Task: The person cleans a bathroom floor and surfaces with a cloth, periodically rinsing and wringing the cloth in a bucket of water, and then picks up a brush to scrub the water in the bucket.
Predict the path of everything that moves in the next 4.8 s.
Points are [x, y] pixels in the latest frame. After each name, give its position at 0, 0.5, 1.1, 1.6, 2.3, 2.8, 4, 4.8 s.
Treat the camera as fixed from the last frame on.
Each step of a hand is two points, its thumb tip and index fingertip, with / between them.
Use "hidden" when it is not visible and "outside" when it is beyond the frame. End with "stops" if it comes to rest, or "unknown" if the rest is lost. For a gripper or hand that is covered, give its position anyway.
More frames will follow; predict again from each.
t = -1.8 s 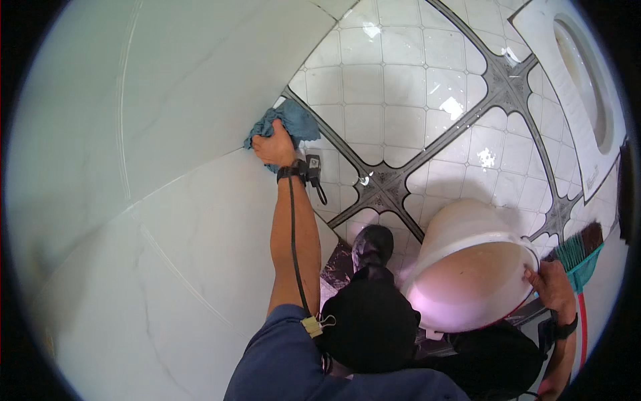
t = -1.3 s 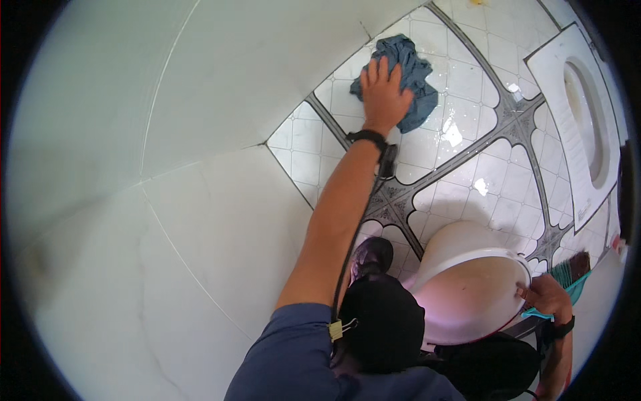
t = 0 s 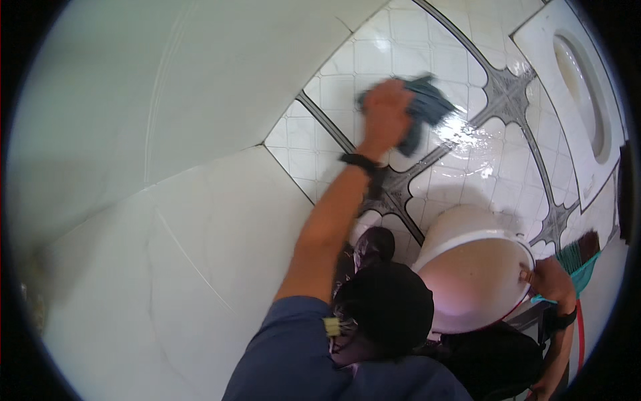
blue-gray cleaning cloth: [413, 105] [324, 174] [342, 113] [350, 180] [352, 168] [381, 122] [462, 111] [462, 111]
white plastic bucket: [471, 275] [468, 274] [527, 226] [569, 204] [566, 197] [579, 211] [576, 168] [572, 190]
pair of teal flip-flops: hidden hidden hidden hidden hidden hidden [364, 315] [341, 189]
left hand: [405, 114]/[409, 96] [335, 184]/[318, 174] [332, 137]/[326, 115] [364, 202]/[359, 185] [352, 208]/[343, 188] [413, 137]/[384, 126] [364, 318]/[354, 317] [326, 196]/[320, 202]
right hand: [521, 272]/[531, 281] [525, 265]/[532, 269] [580, 214]/[580, 218] [610, 215]/[613, 203] [602, 203]/[606, 196] [610, 218]/[616, 210] [604, 187]/[606, 178] [606, 197]/[610, 190]

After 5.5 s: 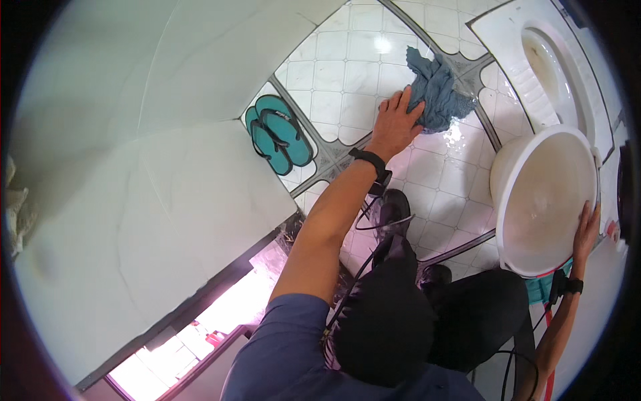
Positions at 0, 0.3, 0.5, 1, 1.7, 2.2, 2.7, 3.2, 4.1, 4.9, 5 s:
blue-gray cleaning cloth: [437, 92] [375, 98] [319, 87] [344, 22] outside [475, 34] [353, 48] [520, 75] [489, 60] [465, 118] [480, 123]
white plastic bucket: [546, 200] [537, 209] [533, 213] [529, 224] [527, 225] [528, 214] [528, 212] [531, 203] [532, 195] [528, 182] [538, 182]
left hand: [420, 130]/[422, 104] [339, 103]/[333, 94] [291, 78]/[280, 87] [368, 19]/[333, 14] outside [465, 24]/[464, 1] [375, 63]/[356, 48] [525, 81]/[523, 60] [492, 91]/[504, 77] [507, 146]/[502, 125] [521, 154]/[516, 134]
right hand: [587, 208]/[597, 201] [582, 214]/[589, 208] [583, 219]/[589, 214] [581, 228]/[588, 224] [579, 227]/[584, 223] [579, 217]/[583, 214] [579, 215]/[581, 211] [582, 209]/[585, 205] [580, 203]/[583, 199] [556, 221]/[553, 221] [565, 217]/[562, 216]

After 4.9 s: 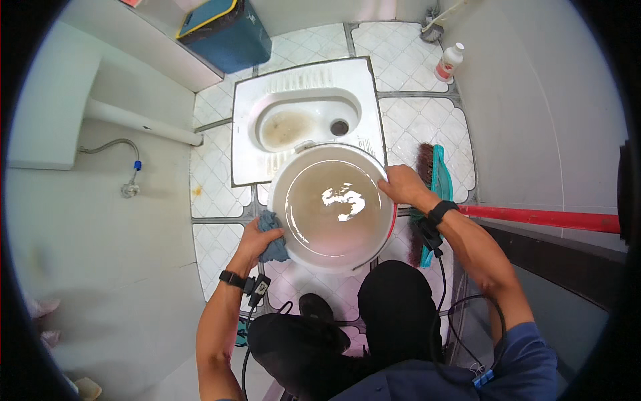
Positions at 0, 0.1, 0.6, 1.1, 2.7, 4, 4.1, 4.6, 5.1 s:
blue-gray cleaning cloth: [271, 237] [278, 230] [204, 203] [207, 140] [320, 50] [212, 38] [201, 44] [193, 111] [201, 108]
white plastic bucket: [333, 208] [339, 196] [402, 136] [455, 147] [411, 129] [426, 141] [426, 142] [449, 159] [461, 167]
left hand: [282, 230]/[278, 220] [289, 223]/[286, 213] [196, 200]/[192, 193] [199, 142]/[189, 135] [320, 43]/[329, 41] [189, 28]/[197, 26] [180, 32]/[187, 32] [192, 113]/[182, 101] [204, 115]/[194, 106]
right hand: [380, 183]/[388, 181] [383, 170]/[389, 167] [445, 112]/[453, 112] [485, 116]/[492, 115] [448, 93]/[456, 94] [461, 104]/[468, 101] [461, 104]/[468, 103] [482, 117]/[490, 112] [493, 122]/[503, 117]

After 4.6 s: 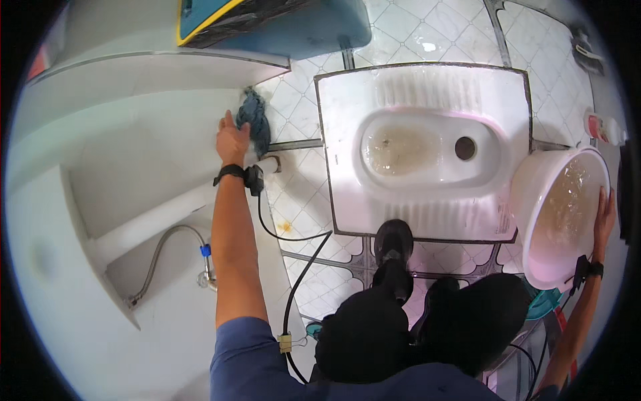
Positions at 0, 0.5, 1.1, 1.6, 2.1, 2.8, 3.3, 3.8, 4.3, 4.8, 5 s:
blue-gray cleaning cloth: [254, 120] [262, 105] [353, 103] [280, 123] [315, 155] [280, 187] [358, 147] [207, 222] [231, 189] [279, 160] [289, 149]
white plastic bucket: [561, 217] [567, 228] [575, 218] [574, 217] [575, 203] [571, 208] [575, 204] [568, 199] [570, 206] [567, 219] [570, 221]
left hand: [254, 125]/[232, 109] [270, 115]/[251, 105] [344, 119]/[330, 95] [288, 147]/[279, 138] [304, 178]/[292, 163] [289, 184]/[269, 180] [352, 154]/[339, 138] [205, 230]/[185, 228] [230, 199]/[229, 175] [281, 149]/[269, 142] [291, 140]/[276, 139]
right hand: [602, 195]/[608, 186] [607, 205]/[614, 198] [610, 203]/[615, 193] [611, 199]/[614, 190] [610, 190]/[614, 181] [608, 192]/[610, 184] [607, 189]/[610, 177] [605, 182]/[610, 175] [606, 194]/[610, 185] [609, 210]/[611, 200] [608, 209]/[610, 199]

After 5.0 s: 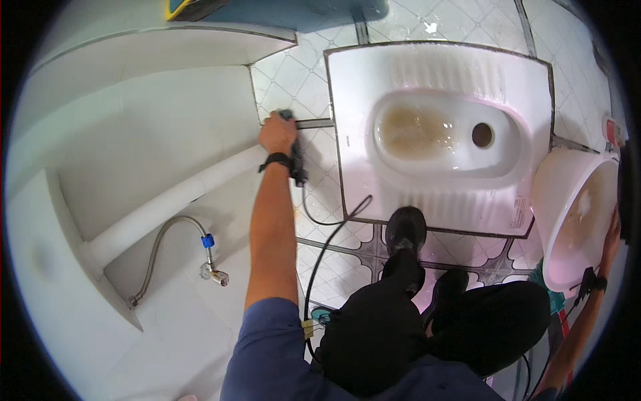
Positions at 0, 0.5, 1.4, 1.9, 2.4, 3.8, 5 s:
blue-gray cleaning cloth: [288, 128] [286, 178] [265, 169] [295, 166] [341, 173] [259, 108] [250, 82]
white plastic bucket: [577, 218] [579, 206] [580, 206] [579, 209] [586, 202] [577, 216] [574, 221]
left hand: [291, 119]/[275, 118] [286, 172]/[268, 163] [256, 173]/[239, 173] [298, 165]/[279, 160] [333, 184]/[315, 167] [266, 121]/[253, 103] [258, 87]/[234, 80]

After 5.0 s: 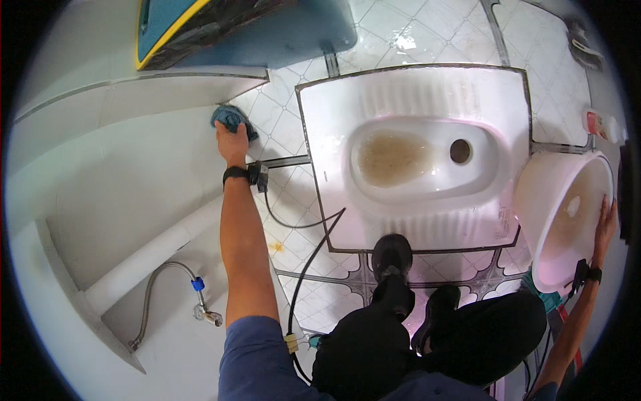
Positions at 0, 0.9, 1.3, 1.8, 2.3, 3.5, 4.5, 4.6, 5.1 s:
blue-gray cleaning cloth: [232, 120] [323, 98] [137, 125] [213, 105] [207, 88] [382, 99] [338, 170] [340, 171] [257, 199]
white plastic bucket: [565, 219] [567, 212] [567, 214] [570, 220] [569, 222] [566, 208] [567, 204] [570, 199] [573, 198]
left hand: [240, 124]/[216, 118] [313, 105]/[298, 85] [155, 120]/[129, 128] [223, 106]/[200, 110] [204, 89]/[189, 88] [383, 103]/[372, 81] [345, 184]/[333, 165] [343, 184]/[328, 167] [267, 203]/[247, 195]
right hand: [606, 204]/[611, 196] [603, 198]/[606, 190] [605, 200]/[609, 193] [608, 205]/[612, 199] [607, 204]/[612, 197] [604, 192]/[607, 182] stops

